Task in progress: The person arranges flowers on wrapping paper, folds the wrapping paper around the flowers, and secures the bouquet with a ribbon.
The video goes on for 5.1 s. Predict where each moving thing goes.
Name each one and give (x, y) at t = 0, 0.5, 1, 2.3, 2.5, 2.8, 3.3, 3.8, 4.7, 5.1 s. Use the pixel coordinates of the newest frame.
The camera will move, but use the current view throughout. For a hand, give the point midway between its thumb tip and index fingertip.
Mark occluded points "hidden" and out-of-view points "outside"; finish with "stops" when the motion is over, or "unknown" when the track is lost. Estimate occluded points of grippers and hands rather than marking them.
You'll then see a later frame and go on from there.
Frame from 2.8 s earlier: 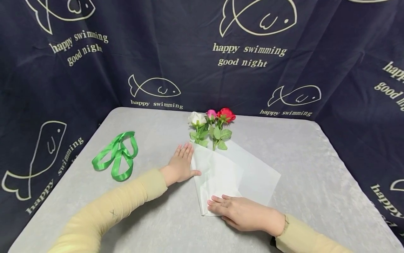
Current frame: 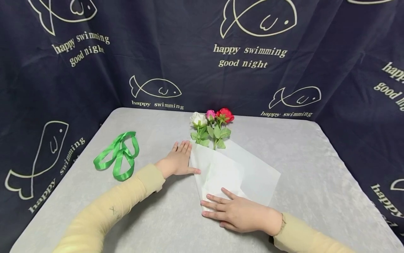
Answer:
left hand: (200, 158) (210, 184) (218, 193) (214, 219) (212, 222) stops
right hand: (215, 221) (218, 216) (224, 213) (235, 212) (240, 207) (257, 179) (280, 164) (280, 169) (272, 151) (261, 139)

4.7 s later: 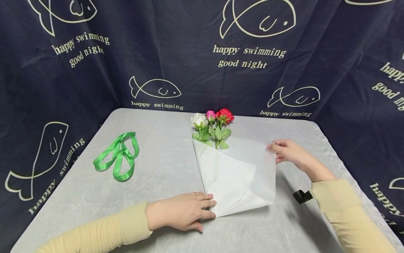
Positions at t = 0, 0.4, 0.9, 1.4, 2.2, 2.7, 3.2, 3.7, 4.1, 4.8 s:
white wrapping paper: (232, 174) (229, 172) (218, 172) (211, 170) (206, 171) (201, 172) (200, 172) (198, 171) (195, 170) (197, 168)
left hand: (213, 225) (213, 225) (212, 223) (212, 222) (213, 221) (216, 221) (220, 220) (221, 212) stops
right hand: (273, 151) (261, 139) (240, 127) (218, 128) (205, 135) (201, 138) (200, 140) (197, 140) (198, 140) (228, 133)

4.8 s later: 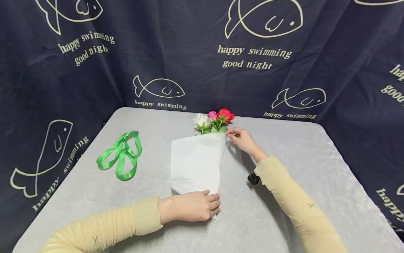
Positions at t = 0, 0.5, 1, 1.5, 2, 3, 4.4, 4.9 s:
left hand: (219, 214) (219, 214) (218, 214) (218, 213) (219, 218) (228, 206) unknown
right hand: (230, 134) (230, 135) (232, 135) (232, 135) (219, 152) unknown

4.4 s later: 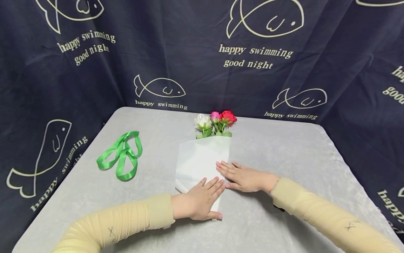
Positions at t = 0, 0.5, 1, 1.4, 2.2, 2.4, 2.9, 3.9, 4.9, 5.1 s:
right hand: (226, 177) (227, 166) (231, 157) (232, 150) unknown

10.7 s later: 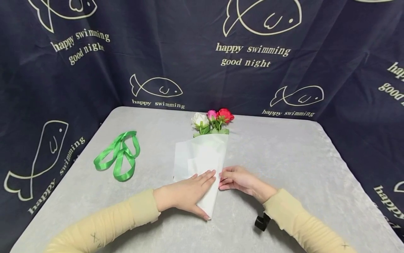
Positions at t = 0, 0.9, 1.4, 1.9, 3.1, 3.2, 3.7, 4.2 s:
white wrapping paper: (201, 170) (201, 169) (199, 169) (196, 169) (177, 167) (174, 167) (165, 167) (167, 170)
bunch of white, pink and red roses: (212, 122) (212, 121) (212, 121) (211, 120) (192, 114) (189, 115) (181, 116) (181, 119)
left hand: (217, 198) (217, 194) (210, 188) (189, 171) (135, 150) (134, 148) (130, 140) (173, 164)
right hand: (222, 177) (214, 183) (213, 183) (212, 184) (192, 186) (189, 186) (179, 185) (180, 187)

